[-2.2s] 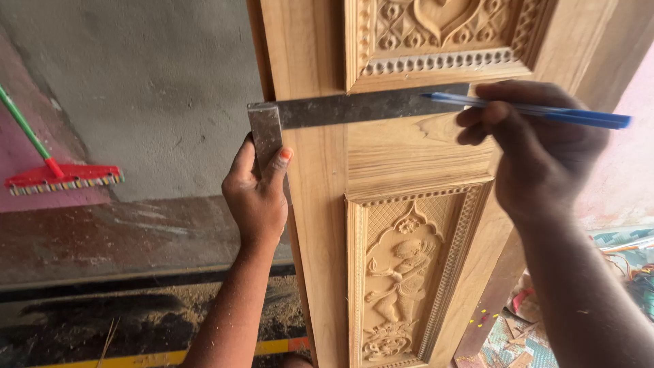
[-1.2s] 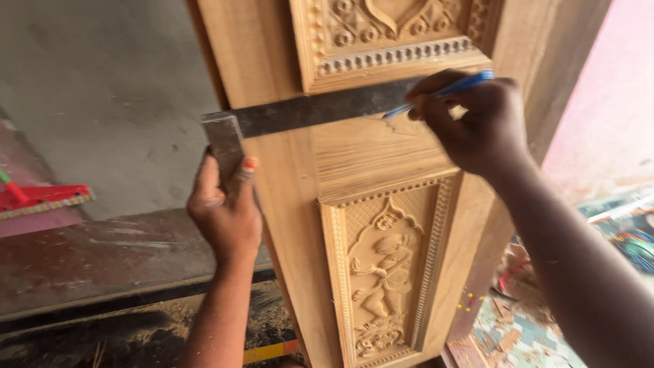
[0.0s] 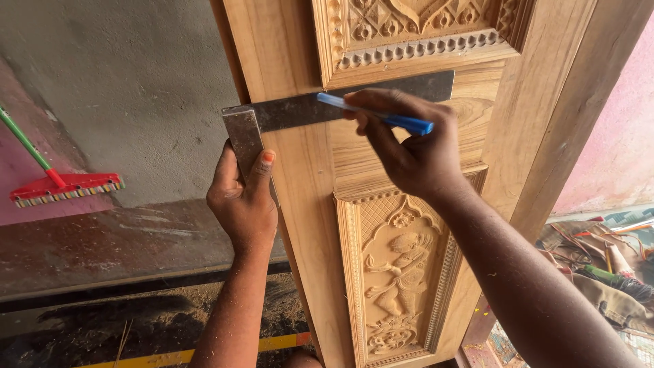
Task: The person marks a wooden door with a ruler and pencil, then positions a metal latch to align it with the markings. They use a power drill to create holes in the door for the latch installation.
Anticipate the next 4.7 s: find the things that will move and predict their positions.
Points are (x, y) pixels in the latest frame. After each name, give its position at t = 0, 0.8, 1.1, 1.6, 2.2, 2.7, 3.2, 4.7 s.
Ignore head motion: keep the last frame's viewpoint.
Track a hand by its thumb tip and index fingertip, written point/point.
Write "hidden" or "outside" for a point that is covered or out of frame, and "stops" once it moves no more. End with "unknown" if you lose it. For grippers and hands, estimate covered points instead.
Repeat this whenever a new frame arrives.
steel try square: (305, 110) (312, 106) (305, 109) (294, 109) (312, 102) (304, 99) (307, 91) outside
blue ballpoint pen: (376, 113) (462, 100) (318, 124) (302, 94) (464, 95) (419, 97) (556, 92) hidden
left hand: (270, 153)/(259, 141) (271, 149)/(262, 146) (270, 150)/(263, 148) (268, 147)/(254, 136) (270, 146)/(258, 133) (266, 144)/(254, 132) (270, 136)/(259, 133) outside
right hand: (363, 112)/(354, 97) (448, 90)/(442, 88) (319, 115)/(314, 107) (285, 93)/(274, 88) (442, 92)/(433, 82) (405, 95)/(393, 81) (537, 82)/(528, 68) outside

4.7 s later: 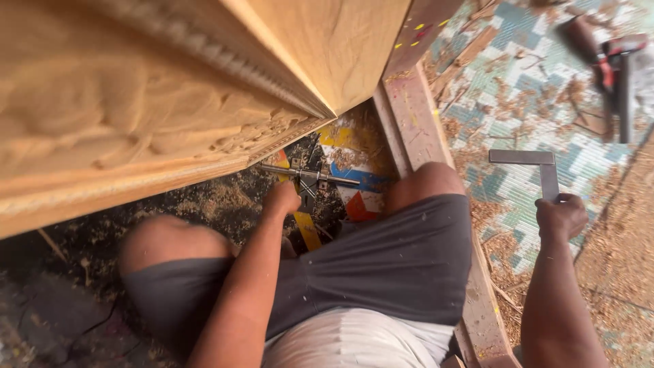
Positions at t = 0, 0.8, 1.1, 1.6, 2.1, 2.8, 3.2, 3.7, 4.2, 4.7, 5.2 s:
steel try square: (545, 167) (501, 150) stops
blue ballpoint pen: hidden hidden (323, 141) (318, 157) (355, 137) (346, 150) (362, 114) (359, 89) (345, 103) (326, 123) (365, 174)
steel sliding door latch: (307, 176) (317, 174) (296, 183) (254, 199) (270, 188) (242, 151) (238, 173) (247, 196) (250, 199) (240, 183) (257, 195)
small steel latch bracket: hidden hidden hidden hidden hidden hidden hidden hidden hidden (307, 123) (342, 153)
left hand: (296, 200)/(289, 197) (284, 185)/(292, 170) (252, 198)/(265, 176) (216, 214)/(221, 215) (236, 210)/(228, 201) (209, 169)/(202, 151) (202, 198)/(200, 185) (210, 225)/(209, 204) (221, 227)/(214, 206) (211, 203)/(207, 188) (212, 225)/(207, 212)
right hand: (539, 202)/(558, 198) (409, 150)/(408, 135) (332, 189)/(320, 149) (332, 188)/(317, 151) (359, 144)/(357, 139) (354, 157)/(345, 152) (323, 111)/(323, 93) (320, 83)/(325, 80) (324, 92)/(330, 75) (308, 130)/(306, 121) (347, 165)/(353, 154)

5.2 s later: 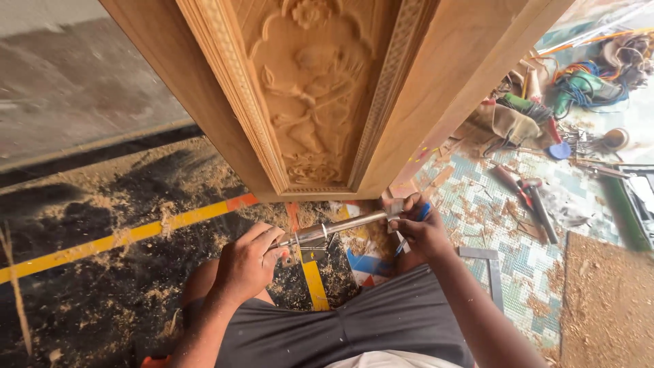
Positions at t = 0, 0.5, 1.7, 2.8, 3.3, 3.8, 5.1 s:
blue ballpoint pen: (413, 227) (410, 202) outside outside outside outside outside
steel sliding door latch: (322, 231) (326, 221) outside outside outside outside outside
small steel latch bracket: (393, 209) (386, 210) outside outside outside outside outside
left hand: (283, 248)/(283, 233) (278, 228)/(283, 215) outside outside outside outside outside
right hand: (397, 219)/(404, 209) (402, 214)/(390, 196) outside outside outside outside outside

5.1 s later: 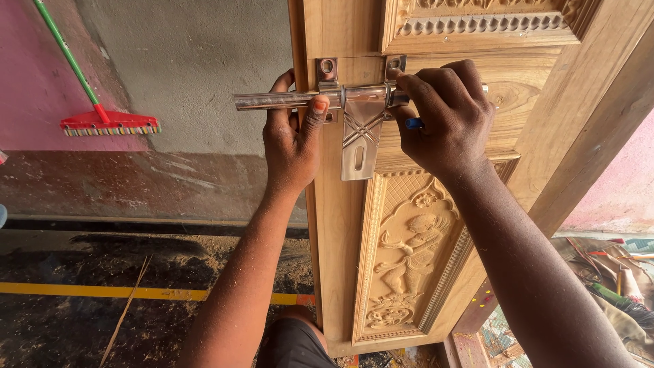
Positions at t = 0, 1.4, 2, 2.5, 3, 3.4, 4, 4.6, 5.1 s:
blue ballpoint pen: (434, 118) (441, 118) (437, 117) (440, 115) (437, 116) (443, 113) (487, 117) (494, 121) (527, 153)
small steel latch bracket: (394, 90) (393, 92) (391, 91) (395, 88) (392, 90) (392, 92) (439, 93) (454, 94) (461, 97)
left hand: (321, 105)/(299, 72) (323, 106)/(301, 74) (323, 106)/(298, 72) (325, 103)/(302, 67) (373, 126)/(307, 68) (374, 124)/(320, 78) (369, 125)/(318, 75) (368, 128)/(313, 77) (367, 127)/(312, 76)
right hand: (388, 98)/(395, 75) (392, 100)/(395, 79) (403, 96)/(397, 79) (402, 96)/(400, 75) (401, 99)/(395, 75) (407, 90)/(400, 78) (435, 98)/(447, 85) (457, 98)/(466, 87) (481, 127)/(499, 115)

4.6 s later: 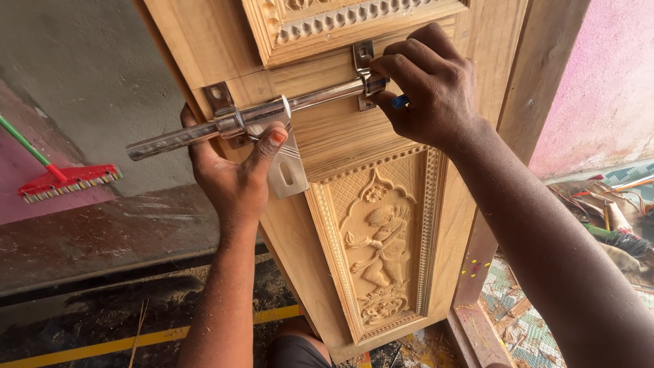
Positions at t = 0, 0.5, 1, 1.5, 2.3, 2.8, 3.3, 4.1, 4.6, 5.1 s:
blue ballpoint pen: (414, 96) (455, 119) (436, 284) (374, 186) (320, 144) (323, 145) (355, 149) (373, 139) (377, 126) (375, 114)
steel sliding door latch: (266, 116) (264, 116) (244, 110) (264, 109) (267, 115) (287, 111) (338, 97) (346, 97) (344, 91) (337, 85)
small steel latch bracket: (368, 79) (370, 81) (354, 71) (366, 77) (365, 74) (368, 74) (366, 73) (370, 72) (367, 67) (360, 61)
left hand: (282, 137)/(215, 99) (282, 137)/(213, 98) (260, 134)/(198, 95) (276, 126)/(192, 85) (267, 121)/(201, 90) (244, 115)/(202, 90) (248, 116)/(193, 93) (256, 120)/(193, 94) (264, 127)/(189, 93) (280, 111)/(181, 89)
right hand: (373, 81)/(375, 69) (404, 104)/(418, 88) (403, 293)/(400, 287) (315, 194)/(397, 103) (267, 147)/(363, 71) (281, 141)/(364, 73) (316, 122)/(369, 84) (319, 120)/(372, 84) (315, 111)/(366, 74) (315, 109)/(358, 68)

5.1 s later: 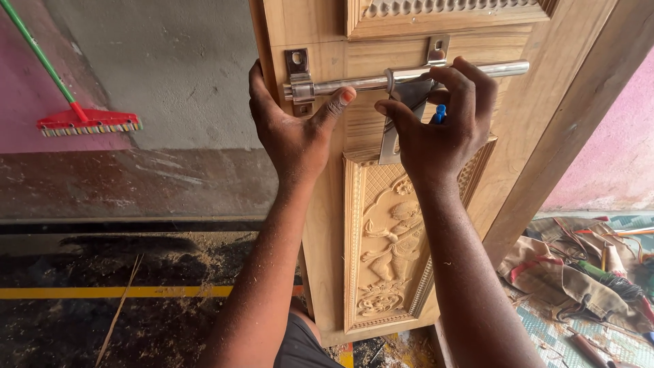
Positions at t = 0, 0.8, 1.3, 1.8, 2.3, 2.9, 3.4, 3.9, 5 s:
left hand: (350, 98)/(258, 62) (351, 99)/(263, 60) (353, 97)/(267, 61) (349, 97)/(264, 59) (351, 97)/(262, 61) (350, 97)/(266, 63) (351, 98)/(265, 64) (347, 102)/(263, 66) (372, 152)/(359, 127)
right hand: (380, 102)/(434, 69) (377, 99)/(435, 68) (379, 98)/(438, 70) (382, 98)/(435, 70) (381, 99)/(432, 72) (376, 97)/(431, 72) (377, 99)/(430, 79) (380, 98)/(428, 82) (387, 105)/(430, 85)

